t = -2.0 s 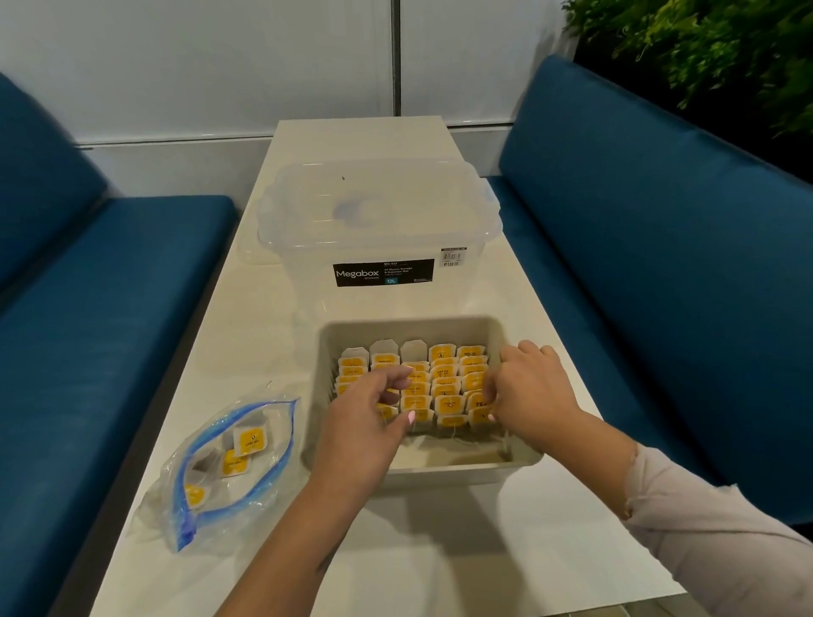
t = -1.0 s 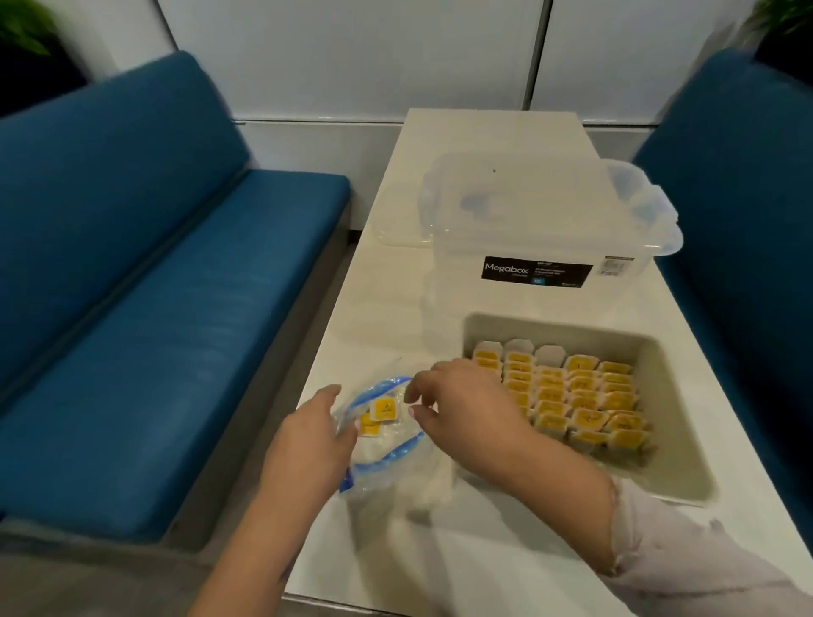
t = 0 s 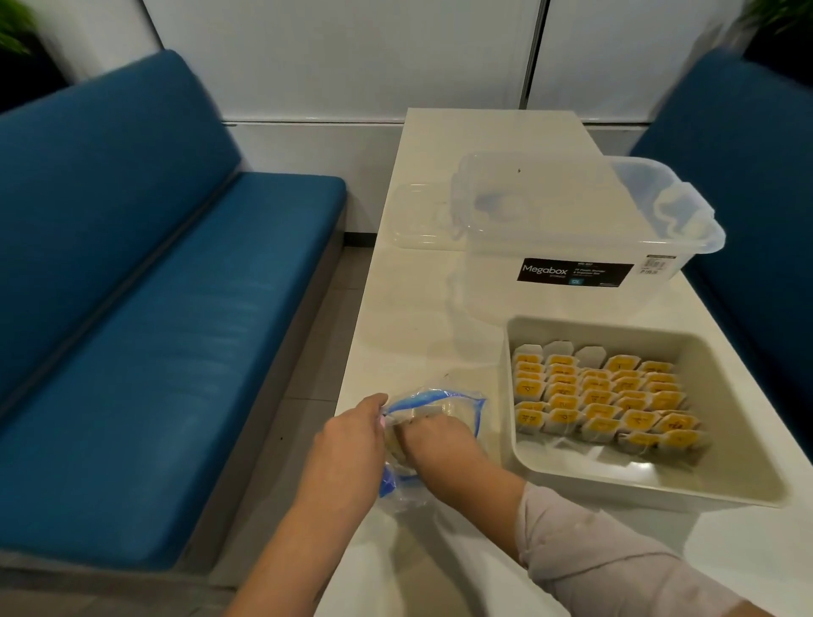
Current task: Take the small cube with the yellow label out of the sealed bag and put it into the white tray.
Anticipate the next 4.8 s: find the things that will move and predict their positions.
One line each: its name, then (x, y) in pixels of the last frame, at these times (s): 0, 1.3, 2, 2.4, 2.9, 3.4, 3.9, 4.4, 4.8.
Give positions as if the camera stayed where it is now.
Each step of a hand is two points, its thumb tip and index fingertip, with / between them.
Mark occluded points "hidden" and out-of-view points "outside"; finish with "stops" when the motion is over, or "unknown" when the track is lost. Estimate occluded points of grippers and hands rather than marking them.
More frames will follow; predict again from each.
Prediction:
yellow-label tea bag: hidden (463, 352) (542, 335) (566, 343) (564, 351) (576, 347) (570, 336) (581, 343) (567, 407)
yellow-label tea bag: hidden (464, 386) (535, 368) (555, 374) (543, 370) (560, 378) (559, 367) (525, 368) (491, 373)
left hand: (377, 412)/(385, 387) (452, 365)/(474, 365) (515, 341)/(516, 330) (539, 343)/(530, 334) (564, 352)/(549, 349) (551, 343)/(548, 316) (541, 335)/(538, 330) (520, 357)/(512, 338) (477, 377)/(467, 336)
right hand: (407, 454)/(403, 429) (499, 357)/(472, 371) (540, 336)/(542, 337) (553, 337)/(551, 332) (549, 335)/(550, 339) (569, 335)/(555, 316) (568, 337)/(566, 335) (584, 332)/(587, 324) (565, 390)/(559, 384)

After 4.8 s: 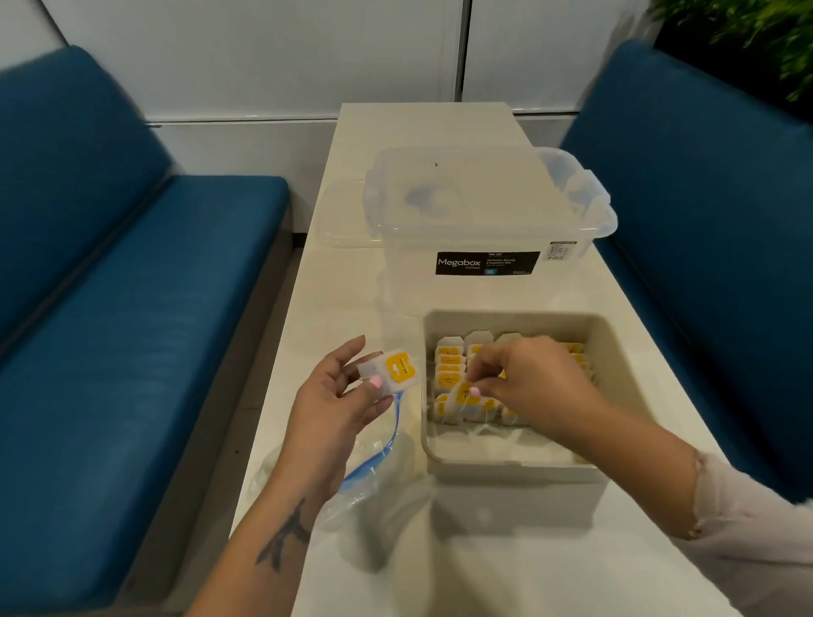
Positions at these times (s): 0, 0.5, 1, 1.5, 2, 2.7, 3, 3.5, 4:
clear zip bag with blue seal: (365, 461) (365, 461) (365, 461) (365, 461) (365, 461) (365, 461) (365, 461) (365, 461) (344, 442)
yellow-label tea bag: (466, 398) (447, 419) stops
yellow-label tea bag: (393, 371) (385, 374) (391, 371) (432, 352) (490, 401) (481, 422) stops
left hand: (380, 377)/(369, 336) (372, 379)/(360, 338) (381, 378)/(366, 340) (423, 372)/(412, 335) (425, 411)/(438, 359) (428, 412)/(434, 360) (432, 411)/(434, 360) (392, 393)/(411, 356) (316, 443)/(293, 433)
right hand: (468, 381)/(464, 375) (450, 402)/(447, 401) (445, 403)/(448, 396) (446, 344)/(447, 346) (492, 382)/(495, 379) (478, 405)/(481, 400) (478, 410)/(485, 399) (476, 413)/(481, 393) (384, 402)/(389, 387)

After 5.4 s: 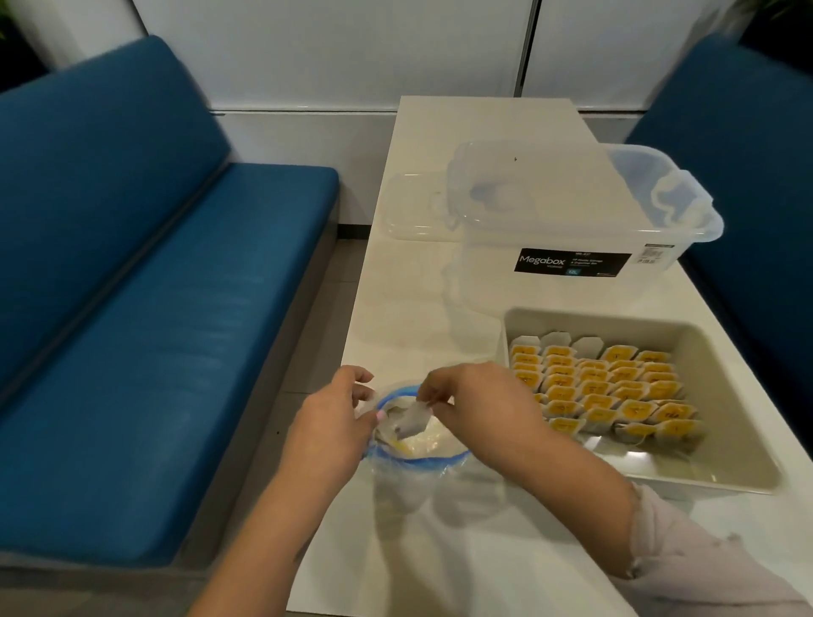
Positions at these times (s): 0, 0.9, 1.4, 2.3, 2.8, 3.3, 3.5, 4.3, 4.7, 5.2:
clear zip bag with blue seal: (417, 435) (389, 433) (389, 433) (389, 433) (389, 433) (389, 433) (389, 433) (437, 414) (436, 419) (435, 423)
yellow-label tea bag: (412, 419) (518, 385) (627, 382) (621, 434) (613, 429) (623, 433) (629, 437) stops
left hand: (378, 404)/(370, 371) (500, 398)/(500, 378) (605, 393)/(594, 372) (551, 410)/(574, 380) (557, 408)/(574, 376) (546, 400)/(565, 373) (461, 405)/(500, 408) (387, 447)/(405, 394) (385, 452)/(407, 395) (381, 457)/(403, 397)
right hand: (435, 395)/(412, 392) (547, 353)/(526, 342) (629, 376)/(630, 371) (608, 412)/(601, 412) (603, 411)/(596, 408) (609, 428)/(613, 403) (586, 408)/(592, 389) (422, 457)/(389, 437) (422, 466)/(409, 439) (408, 454)/(409, 431)

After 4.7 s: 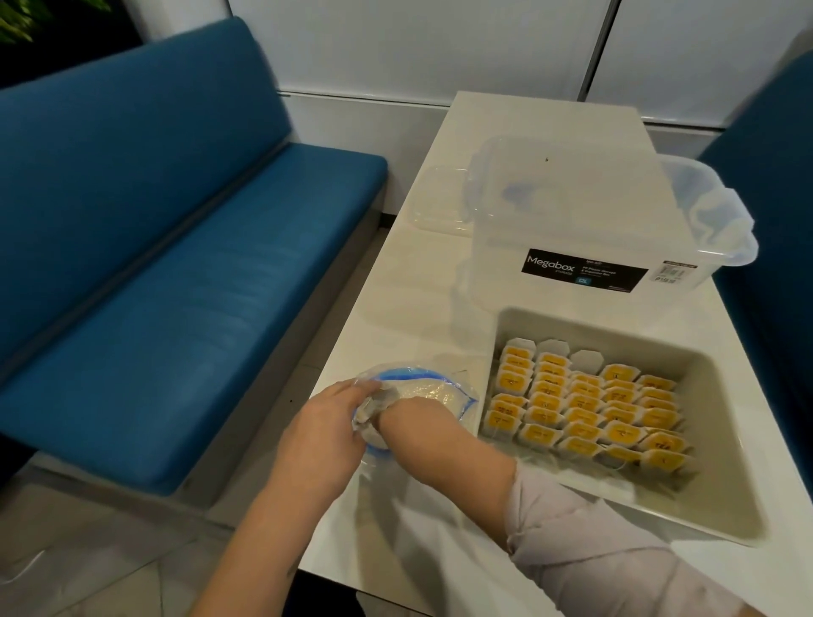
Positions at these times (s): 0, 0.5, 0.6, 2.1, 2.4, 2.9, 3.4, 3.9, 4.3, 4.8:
clear zip bag with blue seal: (409, 401) (406, 404) (408, 403) (382, 408) (382, 408) (382, 408) (382, 408) (382, 408) (382, 408) (391, 411)
yellow-label tea bag: hidden hidden hidden (412, 341) (419, 331) (483, 366) (506, 423) (495, 435) stops
left hand: (351, 421)/(383, 371) (347, 425)/(379, 373) (347, 425)/(379, 372) (395, 341)/(417, 348) (413, 350)/(419, 334) (468, 381)/(476, 360) (476, 417)/(479, 379) (475, 423)/(479, 383) (414, 380)/(430, 349) (373, 392)/(363, 357)
right hand: (389, 444)/(385, 417) (378, 431)/(387, 410) (383, 431)/(389, 412) (429, 352)/(415, 354) (466, 331)/(451, 317) (490, 350)/(489, 345) (515, 408)/(513, 408) (505, 412)/(505, 416) (496, 411)/(504, 397) (396, 407)/(384, 390)

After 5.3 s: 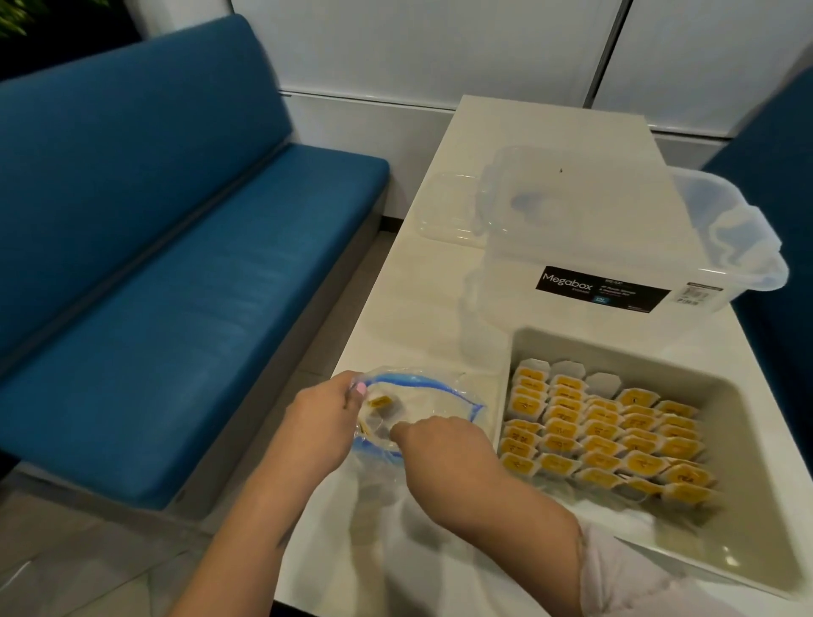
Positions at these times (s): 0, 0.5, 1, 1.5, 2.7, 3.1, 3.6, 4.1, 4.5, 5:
clear zip bag with blue seal: (409, 410) (422, 404) (395, 416) (426, 443) (426, 443) (426, 443) (426, 443) (426, 443) (426, 443) (424, 421)
yellow-label tea bag: hidden hidden (387, 402) (440, 406) (597, 438) (583, 479) (560, 478) (560, 482) stops
left hand: (361, 375)/(371, 377) (375, 370)/(388, 366) (361, 378)/(372, 379) (401, 366)/(402, 328) (548, 443)/(564, 399) (517, 434)/(541, 395) (520, 433)/(542, 393) (525, 435)/(545, 396) (467, 418)/(495, 393) (374, 374)/(384, 365)
right hand: (408, 449)/(392, 426) (383, 434)/(403, 408) (409, 413)/(402, 401) (470, 385)/(458, 387) (609, 431)/(624, 432) (591, 459)/(582, 456) (574, 459)/(561, 455) (568, 465)/(562, 455) (550, 439)/(557, 436) (448, 412)/(452, 403)

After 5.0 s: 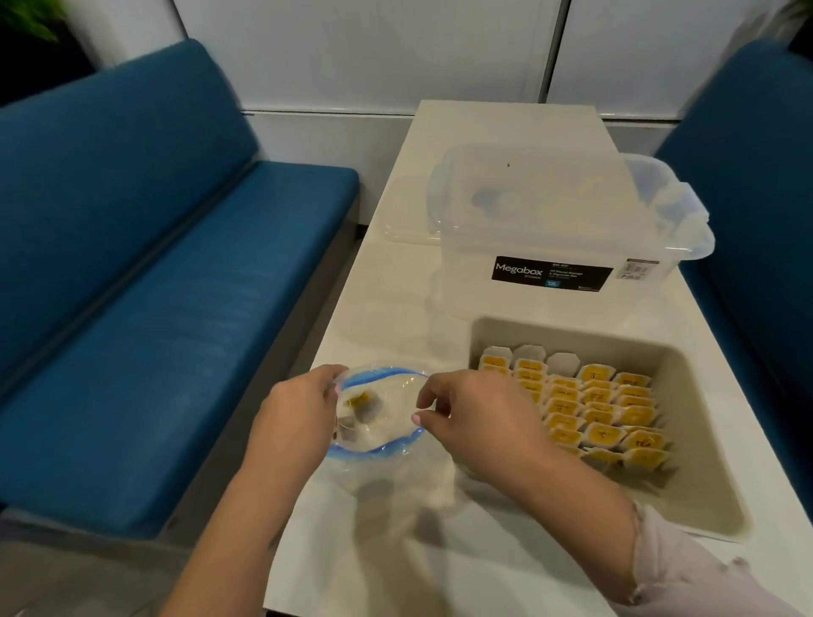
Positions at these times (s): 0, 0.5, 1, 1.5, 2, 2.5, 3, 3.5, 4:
clear zip bag with blue seal: (379, 413) (355, 409) (351, 405) (416, 468) stops
yellow-label tea bag: (362, 403) (360, 402) (362, 401) (406, 374) (437, 363) (460, 377) (469, 367) stops
left hand: (337, 375)/(348, 366) (326, 365)/(347, 351) (318, 365)/(336, 356) (382, 409)/(359, 345) (425, 365)/(423, 359) (454, 356)/(464, 347) (442, 352)/(453, 350) (450, 361)/(466, 369) (472, 389)/(485, 368)
right hand: (406, 403)/(412, 395) (378, 414)/(367, 389) (366, 385)/(360, 383) (409, 355)/(410, 368) (437, 362)/(439, 335) (457, 359)/(457, 357) (469, 374)/(480, 376) (479, 368)/(483, 368) (473, 362)/(481, 366)

